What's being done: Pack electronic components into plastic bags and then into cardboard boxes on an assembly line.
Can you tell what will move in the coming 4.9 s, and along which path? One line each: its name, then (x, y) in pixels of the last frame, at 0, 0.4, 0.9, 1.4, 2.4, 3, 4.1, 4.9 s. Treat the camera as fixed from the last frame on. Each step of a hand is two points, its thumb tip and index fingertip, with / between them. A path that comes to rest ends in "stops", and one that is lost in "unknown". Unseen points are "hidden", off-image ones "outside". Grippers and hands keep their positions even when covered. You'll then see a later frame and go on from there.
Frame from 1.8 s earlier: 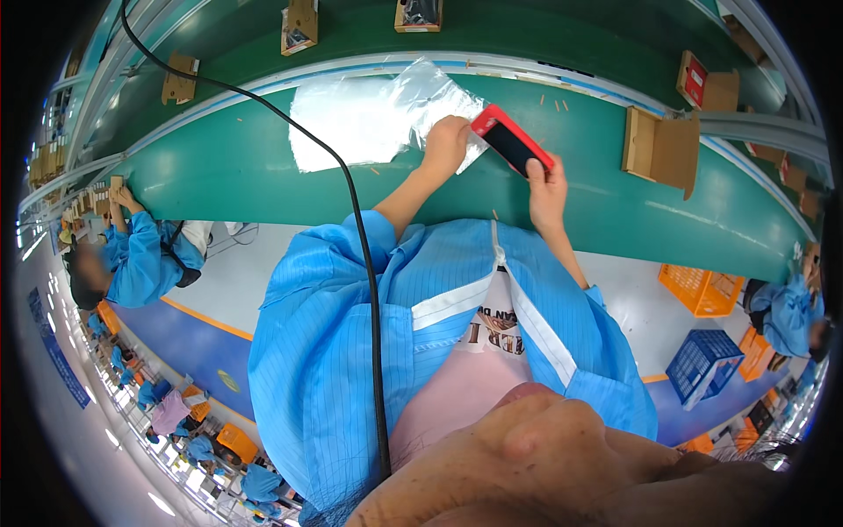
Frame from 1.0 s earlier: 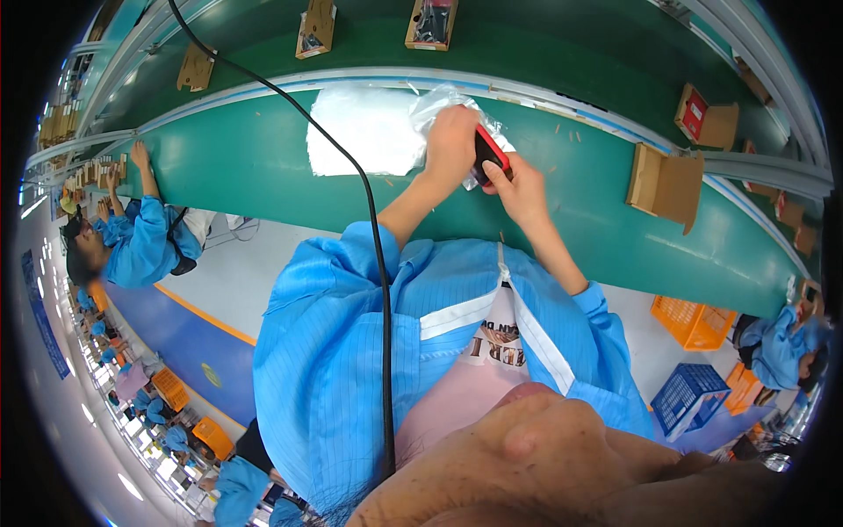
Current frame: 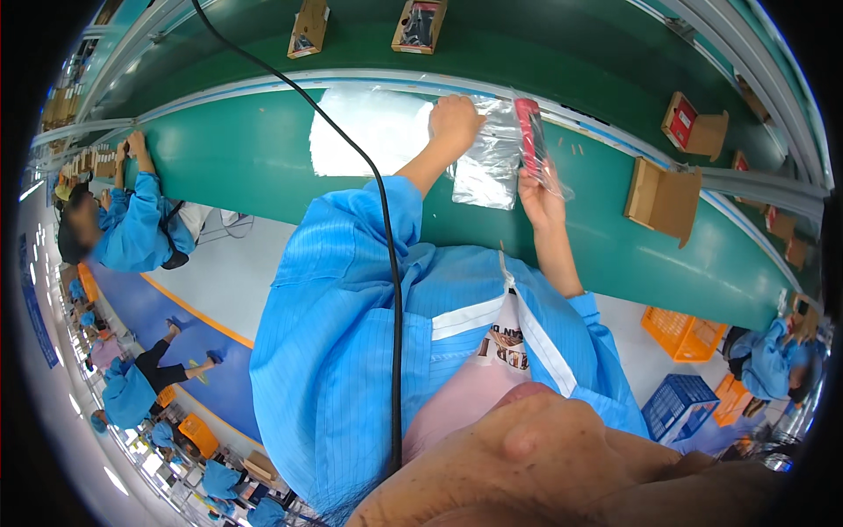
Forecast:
red and black handheld device: (531, 137) (579, 160) (552, 135) (627, 155) (583, 161) (497, 38) stops
red and black handheld device: (681, 123) (681, 123) (681, 123) (681, 123) (681, 123) (646, 94) (594, 181) (573, 172)
small brown cardboard box: (661, 200) (661, 200) (661, 200) (611, 167) (587, 160) (492, 37) stops
small brown cardboard box: (693, 128) (693, 128) (693, 128) (693, 128) (693, 128) (666, 95) (653, 194) (658, 202)
clear plastic bag: (536, 145) (577, 167) (561, 146) (625, 152) (583, 161) (497, 38) stops
left hand: (481, 117)/(463, 110) (466, 121)/(442, 104) (515, 119)/(516, 122) (563, 146)/(577, 127) (538, 161)/(547, 137) (524, 189)/(531, 166) (507, 179)/(514, 166) (488, 165)/(488, 163)
right hand: (545, 164)/(543, 150) (571, 184)/(578, 169) (593, 222)/(591, 220) (610, 188)/(607, 198) (572, 177)/(572, 173) (643, 117)/(657, 129) (646, 228)/(644, 234) (588, 160)/(588, 162)

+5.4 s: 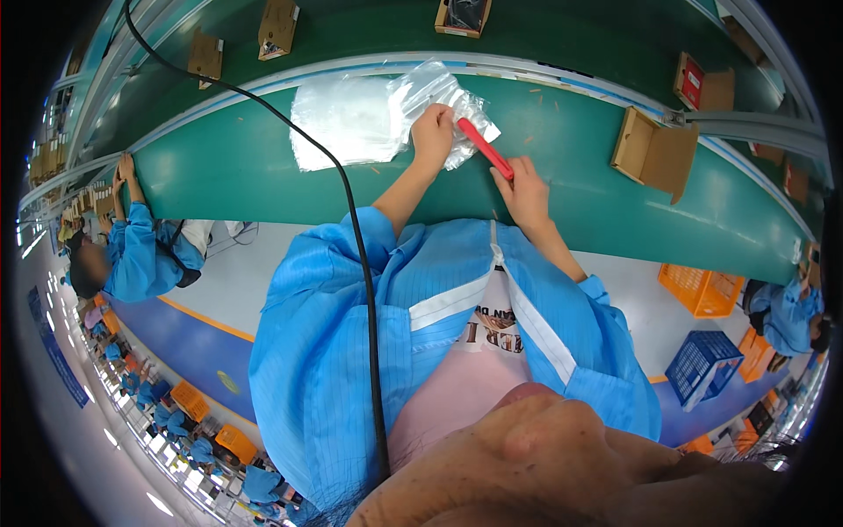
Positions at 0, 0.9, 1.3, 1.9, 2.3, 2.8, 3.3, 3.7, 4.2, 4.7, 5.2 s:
red and black handheld device: (486, 149) (457, 101) (515, 85) (538, 75) (598, 138) (571, 115) (595, 105) outside stops
red and black handheld device: (692, 83) (692, 83) (692, 83) (692, 83) (692, 83) (692, 83) (692, 83) (692, 83) (692, 83) (692, 83) (617, 38)
small brown cardboard box: (653, 154) (653, 154) (653, 154) (653, 154) (573, 114) (580, 117) (598, 102) outside stops
small brown cardboard box: (703, 86) (703, 86) (703, 86) (703, 86) (703, 86) (703, 86) (703, 86) (703, 86) (703, 86) (703, 86) (630, 38)
clear plastic bag: (447, 112) (452, 107) (509, 85) (537, 78) (598, 133) (571, 115) (596, 105) outside stops
clear plastic bag: hidden hidden hidden hidden hidden hidden hidden (456, 117) (443, 102) (470, 107) (471, 113)
left hand: (451, 115)/(451, 113) (454, 134)/(452, 125) (467, 101)/(468, 100) (509, 77)/(508, 63) (545, 128)/(557, 114) (528, 117)/(528, 94) (485, 116)/(488, 95) (447, 72)/(439, 63) (409, 63)/(403, 64) (498, 144)/(494, 137) (485, 145)/(490, 140)
right hand: (496, 169)/(505, 163) (478, 114)/(485, 95) (529, 113)/(538, 88) (663, 190)/(676, 195) (572, 143)/(574, 140) (566, 139)/(569, 134) (583, 111)/(583, 125) (515, 93)/(535, 77) (486, 134)/(486, 141) (515, 130)/(525, 142) (616, 56)/(631, 64)

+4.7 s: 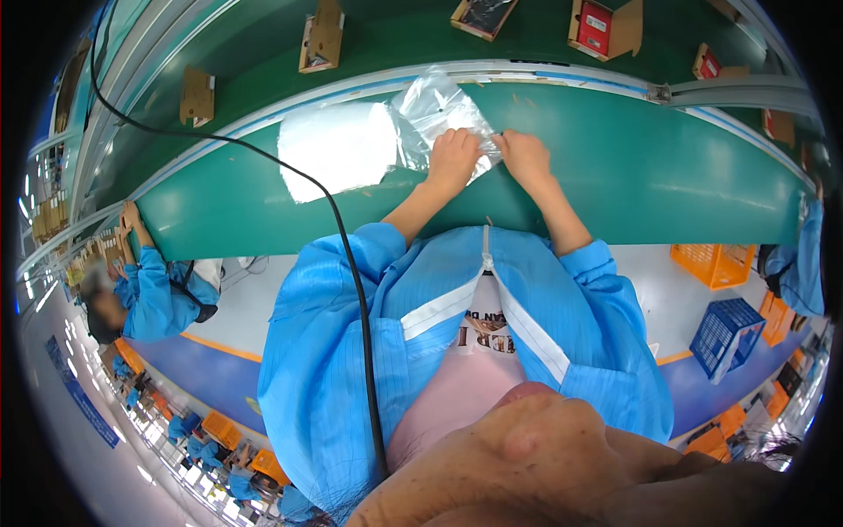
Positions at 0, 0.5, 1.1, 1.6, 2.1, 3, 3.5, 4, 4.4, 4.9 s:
red and black handheld device: (594, 28) (579, 26) (576, 71) (571, 106) (564, 107) (530, 189) (488, 172) (467, 139) (451, 113) (506, 111)
small brown cardboard box: (606, 29) (591, 24) (571, 107) (642, 121) (651, 136) stops
clear plastic bag: (447, 121) (451, 121) (456, 128) (455, 135) (453, 131) (445, 131) (444, 136) (430, 129) (434, 125) (503, 115)
left hand: (480, 153)/(474, 147) (467, 156)/(471, 151) (471, 151)/(471, 147) (471, 150)/(469, 148) (470, 152)/(470, 149) (467, 150)/(464, 145) (456, 135)/(456, 134) (477, 149)/(481, 140) (457, 149)/(456, 142) (471, 113)/(476, 111)
right hand: (495, 136)/(507, 147) (586, 42)/(602, 47) (595, 155)/(588, 137) (648, 144)/(646, 142) (558, 93)/(584, 73) (532, 202)/(543, 200) (499, 192)/(510, 186) (485, 150)/(503, 127) (466, 120)/(474, 108) (533, 119)/(530, 102)

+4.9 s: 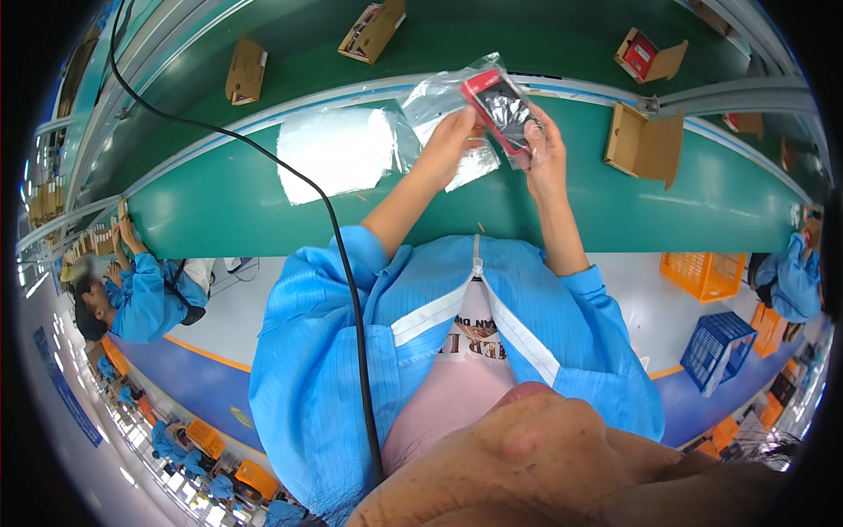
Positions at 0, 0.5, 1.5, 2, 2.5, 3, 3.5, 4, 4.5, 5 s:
red and black handheld device: (503, 111) (507, 106) (533, 128) (536, 64) (505, 13) stops
red and black handheld device: (639, 55) (639, 55) (639, 55) (639, 55) (601, 40) (587, 100) (570, 155) (561, 150) (522, 155) (490, 173)
small brown cardboard box: (643, 144) (643, 144) (540, 126) (545, 62) (515, 11) stops
small brown cardboard box: (649, 58) (649, 58) (649, 58) (649, 58) (611, 39) (581, 123) (632, 148) stops
clear plastic bag: (501, 108) (518, 105) (538, 127) (538, 64) (505, 13) stops
clear plastic bag: hidden hidden (439, 117) (451, 123) (449, 130) (447, 127) (455, 128) (452, 130) (446, 129) (444, 123)
left hand: (470, 117)/(474, 116) (494, 105)/(490, 94) (516, 138)/(530, 118) (484, 162)/(485, 148) (477, 170)/(472, 164) (479, 171)/(474, 160) (469, 180)/(466, 170) (465, 173)/(464, 172) (463, 162)/(463, 160) (464, 158)/(467, 151)
right hand: (528, 123)/(526, 108) (643, 180)/(664, 182) (544, 151)/(545, 147) (552, 81)/(558, 85) (604, 58)/(623, 67) (605, 144)/(598, 117) (631, 168)/(636, 166) (553, 152)/(563, 114) (544, 164)/(539, 169) (497, 182)/(507, 194)

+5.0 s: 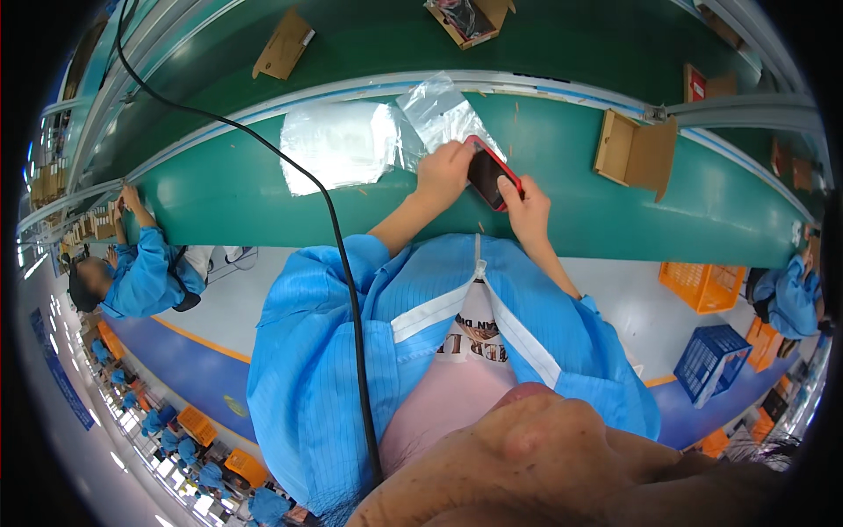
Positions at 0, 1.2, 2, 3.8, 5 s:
red and black handheld device: (493, 174) (512, 120) (542, 152) (495, 25) (495, 25)
red and black handheld device: (695, 84) (695, 84) (695, 84) (632, 58) hidden
small brown cardboard box: (635, 153) (635, 153) (553, 133) (413, 43) (413, 43)
small brown cardboard box: (707, 87) (707, 87) (707, 87) (649, 63) hidden
clear plastic bag: (449, 121) (512, 122) (540, 149) (495, 25) (495, 25)
left hand: (468, 158)/(471, 151) (502, 109)/(512, 114) (532, 153)/(548, 136) (487, 171)/(479, 166) (496, 165)/(487, 162)
right hand: (500, 184)/(509, 197) (535, 157)/(525, 153) (558, 166)/(559, 166) (610, 87)/(616, 71) (606, 143)/(603, 121)

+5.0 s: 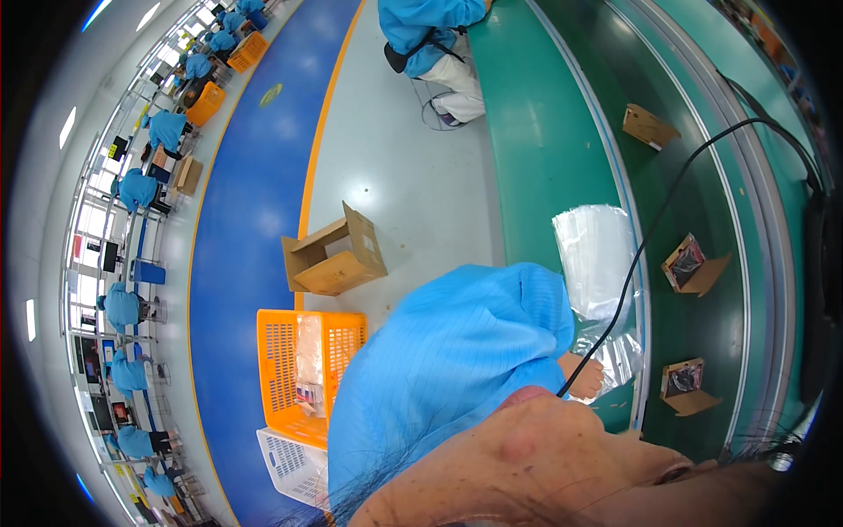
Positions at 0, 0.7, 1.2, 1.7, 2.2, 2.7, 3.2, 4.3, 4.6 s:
red and black handheld device: hidden hidden (616, 428) (616, 428) (635, 432) (624, 446) (607, 424) (648, 453) (652, 450)
small brown cardboard box: hidden (612, 425) (604, 455) (595, 482) (585, 507) stops
clear plastic bag: (611, 365) (610, 364) (612, 359) (605, 371) (607, 368) (608, 364) (621, 368) (617, 417) (630, 403)
left hand: (584, 398)/(585, 390) (584, 399)/(586, 391) (583, 398)/(584, 391) (572, 409)/(579, 397) (566, 378)/(575, 375) (578, 376)/(578, 374) (590, 381)/(596, 383) (631, 398)/(625, 403) (635, 396)/(639, 394)
right hand: (605, 474)/(622, 469) (585, 454)/(602, 447) (597, 462)/(615, 467) (607, 446)/(616, 461) (623, 405)/(645, 421) (594, 439)/(591, 433) (575, 408)/(570, 410) (600, 432)/(605, 424) (549, 494)/(551, 497)

